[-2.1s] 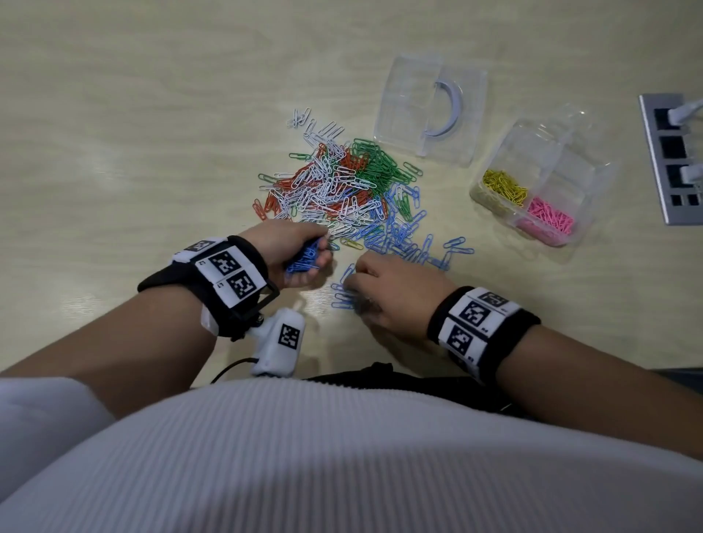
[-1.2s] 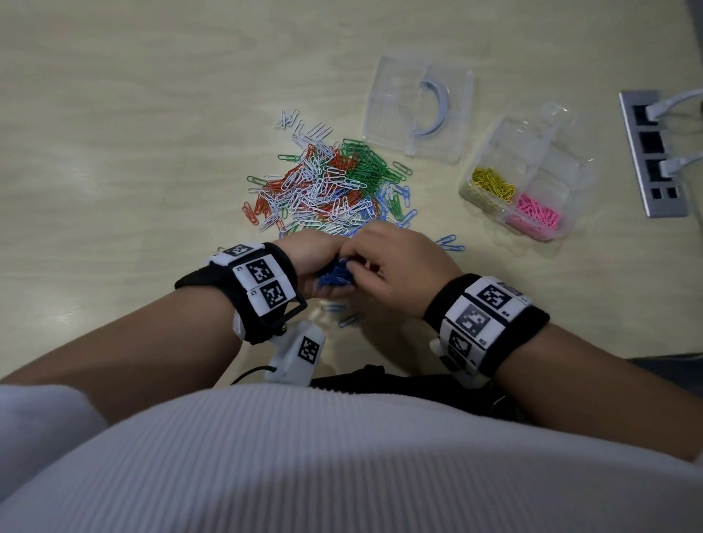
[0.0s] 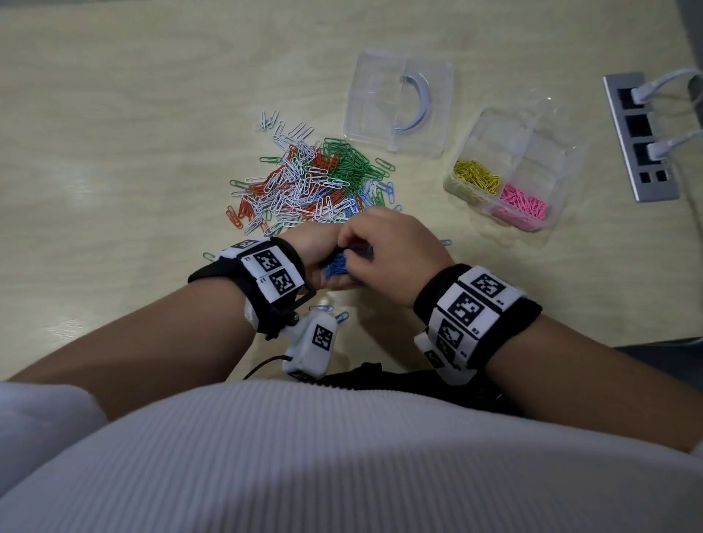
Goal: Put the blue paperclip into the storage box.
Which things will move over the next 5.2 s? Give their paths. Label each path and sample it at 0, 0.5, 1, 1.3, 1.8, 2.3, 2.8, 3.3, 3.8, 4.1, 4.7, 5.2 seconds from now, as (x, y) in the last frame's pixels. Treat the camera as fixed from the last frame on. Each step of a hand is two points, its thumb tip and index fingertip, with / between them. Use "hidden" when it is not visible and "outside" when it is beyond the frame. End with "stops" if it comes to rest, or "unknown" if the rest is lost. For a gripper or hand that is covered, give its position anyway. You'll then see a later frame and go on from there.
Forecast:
large bunch of blue paperclips: (339, 263) (311, 257) (334, 258) (325, 252) (311, 254) (319, 261) (276, 257) (294, 264) (314, 267) (291, 264) (282, 263) (269, 260)
left hand: (360, 241)/(370, 251) (327, 229)/(334, 244) (351, 234)/(364, 246) (344, 228)/(346, 237) (330, 224)/(331, 240) (337, 238)/(346, 249) (291, 229)/(294, 240) (311, 240)/(314, 250) (329, 239)/(339, 249) (306, 239)/(315, 252) (296, 237)/(307, 251) (286, 234)/(290, 244)
right hand: (352, 253)/(343, 248) (381, 254)/(378, 247) (338, 253)/(334, 241) (408, 238)/(420, 214) (392, 243)/(385, 236) (341, 258)/(335, 255) (346, 309)/(347, 306) (372, 257)/(370, 250) (329, 260)/(319, 257) (357, 247)/(353, 237) (336, 232)/(339, 233) (333, 269)/(329, 266)

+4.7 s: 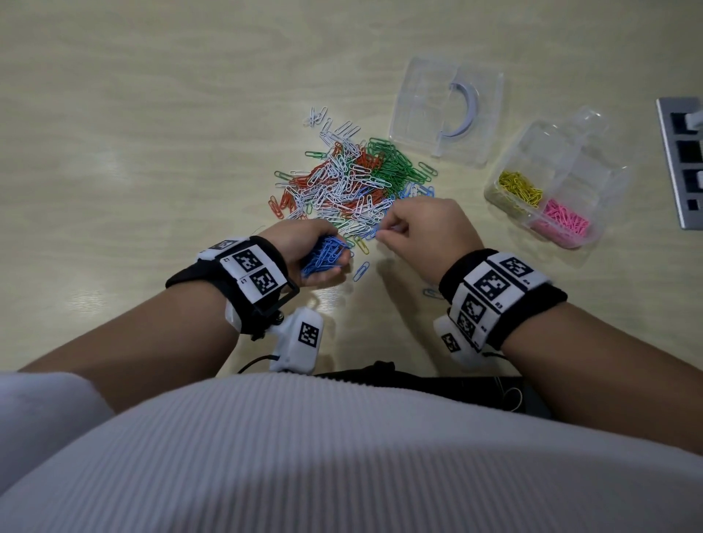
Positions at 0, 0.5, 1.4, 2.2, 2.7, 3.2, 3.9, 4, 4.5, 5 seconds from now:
clear plastic storage box: (558, 185) (558, 185) (558, 185) (548, 212) (546, 208) (542, 207) (547, 211) (553, 207) (545, 201) (545, 201)
large bunch of blue paperclips: (324, 255) (313, 252) (352, 248) (544, 179) (586, 184) (564, 216) stops
left hand: (336, 231)/(345, 246) (326, 228)/(331, 238) (371, 223)/(377, 235) (585, 153)/(602, 163) (633, 152)/(637, 166) (636, 178)/(629, 174) (605, 159)/(623, 147) (578, 160)/(594, 151) (420, 207)/(433, 202) (412, 232)/(417, 246)
right hand: (378, 230)/(380, 231) (368, 267)/(364, 264) (404, 219)/(399, 222) (571, 253)/(585, 233) (571, 251)/(585, 230) (574, 249)/(589, 227) (583, 229)/(599, 210) (552, 235)/(556, 228) (451, 262)/(456, 240) (433, 256)/(439, 244)

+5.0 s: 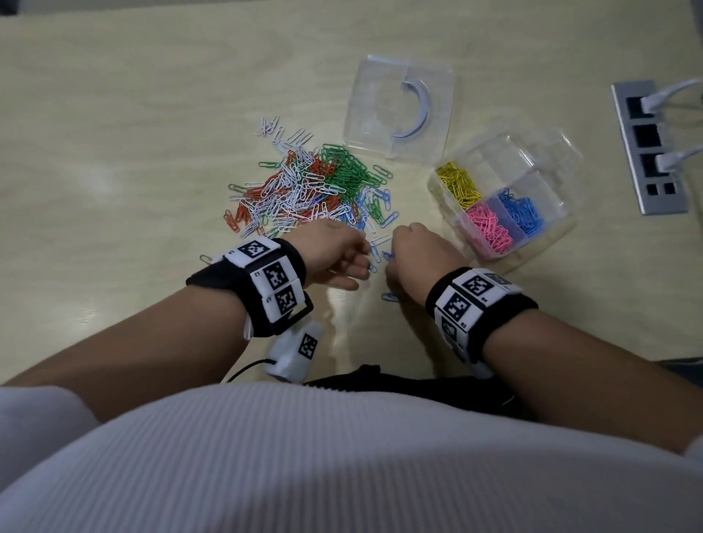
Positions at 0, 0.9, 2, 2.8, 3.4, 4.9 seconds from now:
small bunch of blue paperclips: hidden (316, 266) (317, 278) (284, 280) (191, 298) (256, 284)
left hand: (365, 237)/(371, 251) (339, 238)/(349, 256) (343, 247)/(351, 266) (304, 252)/(311, 269) (216, 266)/(217, 283) (274, 253)/(281, 273)
right hand: (392, 259)/(398, 246) (393, 268)/(391, 262) (340, 250)/(333, 246) (286, 263)/(285, 263) (268, 300)/(268, 295) (316, 255)/(316, 250)

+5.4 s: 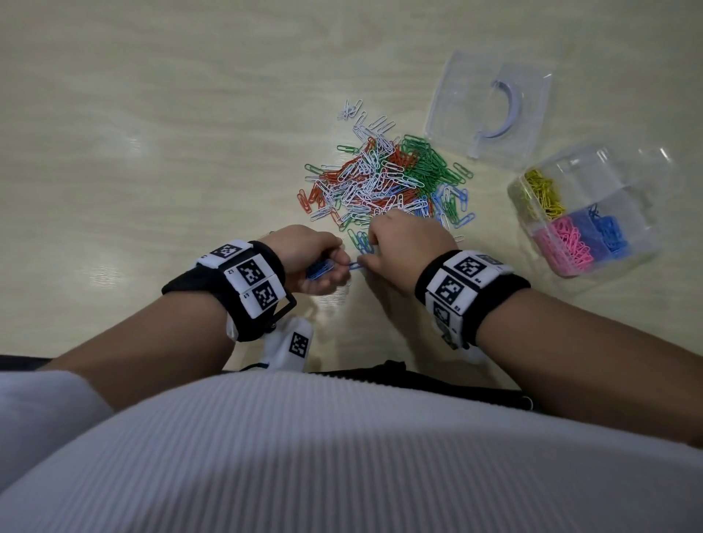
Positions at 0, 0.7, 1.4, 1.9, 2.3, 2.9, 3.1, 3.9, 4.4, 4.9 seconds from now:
small bunch of blue paperclips: (319, 268) (319, 264) (326, 263) (330, 269) (340, 269) (376, 270) (375, 272) (379, 272) (385, 274) (385, 271)
left hand: (338, 240)/(346, 260) (339, 238)/(345, 257) (341, 238)/(349, 255) (344, 243)/(353, 260) (354, 241)/(364, 263) (394, 248)/(398, 268) (394, 248)/(400, 268) (399, 250)/(407, 271) stops
right hand: (361, 251)/(373, 236) (393, 227)/(391, 218) (354, 243)/(351, 237) (349, 249)/(357, 251) (375, 283)/(385, 274) (427, 246)/(428, 248) (439, 288)/(445, 272) (440, 277)/(435, 272) (417, 270)/(422, 265) (436, 264)/(441, 262)

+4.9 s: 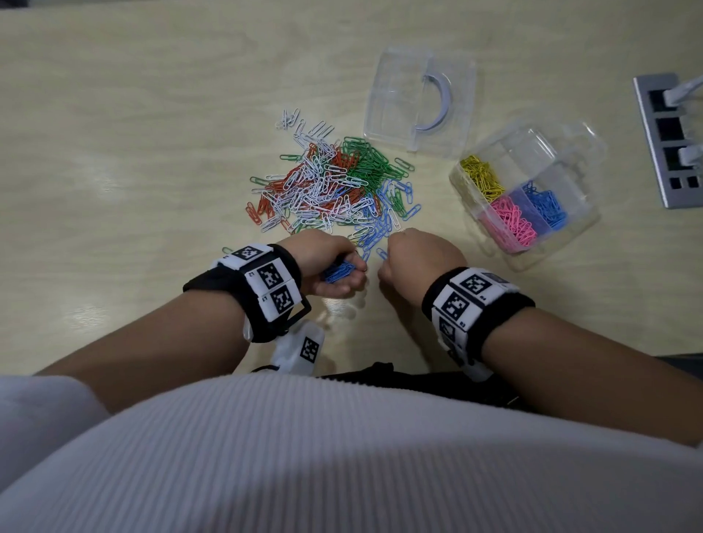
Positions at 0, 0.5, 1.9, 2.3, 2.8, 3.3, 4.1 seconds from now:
small bunch of blue paperclips: (338, 271) (337, 270) (332, 268) (327, 267) (328, 268) (321, 267) (355, 261)
left hand: (352, 247)/(363, 266) (349, 246)/(359, 264) (343, 243)/(355, 261) (340, 242)/(352, 259) (340, 242)/(352, 263) (334, 241)/(344, 260) (366, 235)/(378, 255)
right hand: (389, 258)/(394, 256) (364, 249)/(373, 247) (379, 242)/(381, 237) (363, 246)/(355, 241) (359, 258)/(366, 255) (363, 297)/(361, 290) (411, 243)/(413, 241)

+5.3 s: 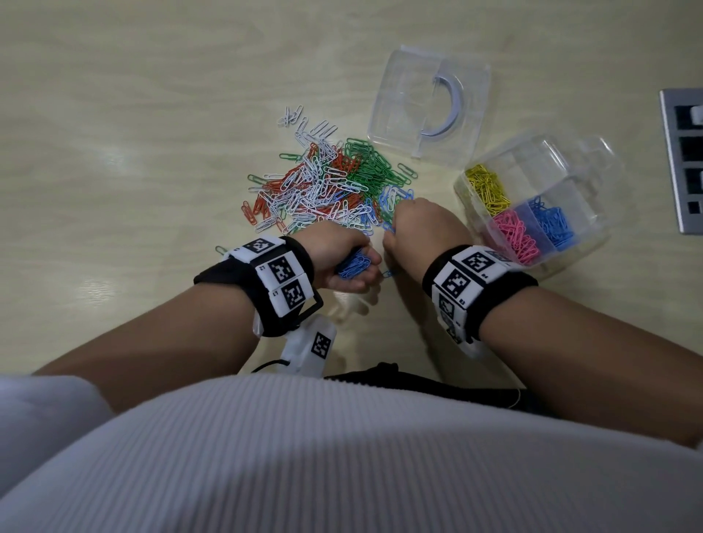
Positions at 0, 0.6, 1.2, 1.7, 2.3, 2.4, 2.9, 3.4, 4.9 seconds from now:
small bunch of blue paperclips: (354, 265) (353, 257) (327, 268) (329, 276) (320, 277) (314, 277) (312, 274) (321, 271) (337, 264)
left hand: (365, 240)/(376, 261) (370, 237)/(380, 247) (337, 243)/(351, 262) (347, 256)/(354, 275) (334, 257)/(343, 271) (328, 258)/(337, 272) (324, 256)/(333, 270) (334, 253)/(343, 267) (348, 246)/(359, 256)
right hand: (392, 228)/(400, 221) (362, 239)/(366, 243) (362, 257)/(367, 252) (391, 268)/(392, 265) (352, 250)/(350, 247) (357, 253)/(357, 248) (361, 251)/(364, 241) (364, 254)/(372, 242) (424, 217)/(415, 212)

